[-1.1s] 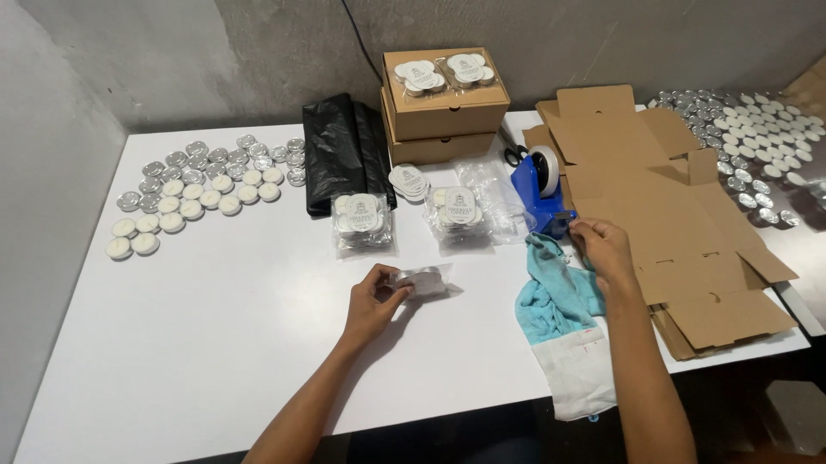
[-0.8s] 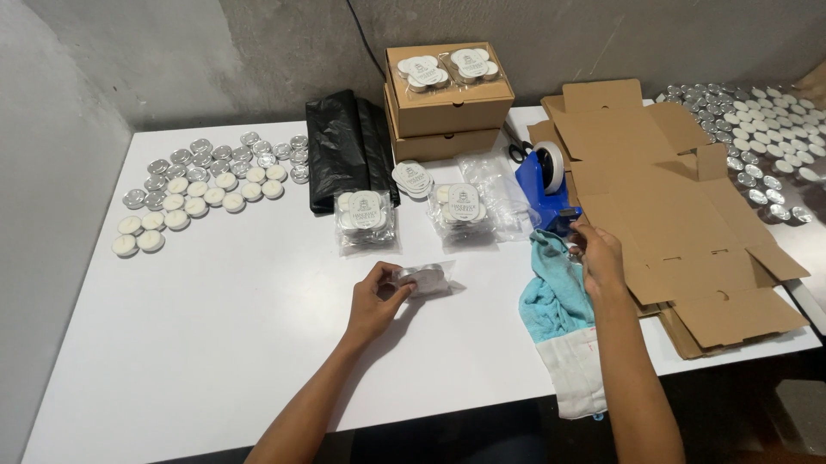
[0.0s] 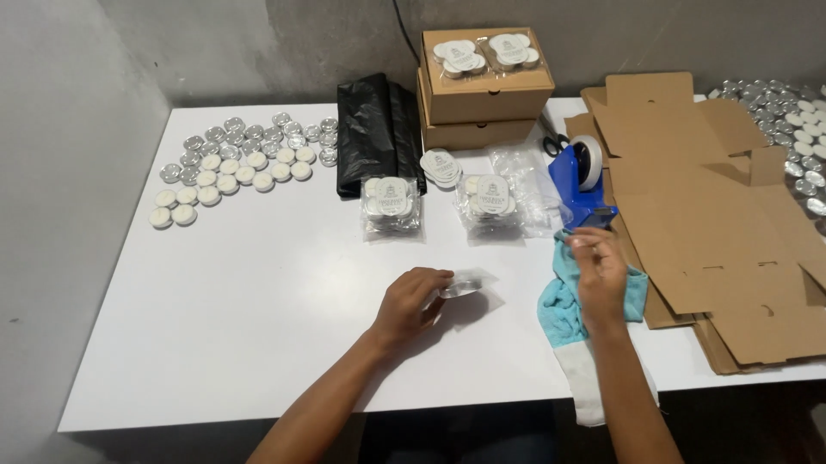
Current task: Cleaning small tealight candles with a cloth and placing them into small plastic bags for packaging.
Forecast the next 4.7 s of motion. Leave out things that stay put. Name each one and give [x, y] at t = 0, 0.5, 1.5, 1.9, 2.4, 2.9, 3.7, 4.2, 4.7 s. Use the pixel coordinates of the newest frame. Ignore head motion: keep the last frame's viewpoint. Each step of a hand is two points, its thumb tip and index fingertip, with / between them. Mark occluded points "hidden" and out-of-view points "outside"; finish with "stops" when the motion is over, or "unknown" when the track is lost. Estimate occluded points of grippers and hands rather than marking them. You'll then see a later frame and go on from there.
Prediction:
clear plastic bag of tealight candles: [465, 285] [463, 294] [467, 302] [470, 310] [475, 311] [468, 301] [403, 235] [385, 190] [397, 194]
small piece of clear tape: [568, 228] [466, 273] hidden hidden hidden hidden hidden hidden hidden
left hand: [446, 291]/[450, 284] [457, 302]/[457, 303] [449, 307]/[453, 303] [455, 313]/[454, 310] [456, 321]/[459, 321] [454, 312]/[448, 297] [393, 241]/[376, 222] [371, 195]/[356, 188] [407, 214]/[407, 187]
right hand: [572, 240]/[564, 244] [479, 281]/[464, 282] [477, 285]/[469, 284] [464, 327]/[459, 294] [491, 341]/[473, 295] [475, 309]/[474, 296] [491, 280]/[496, 262] [473, 297]/[479, 275] [470, 303]/[473, 285]

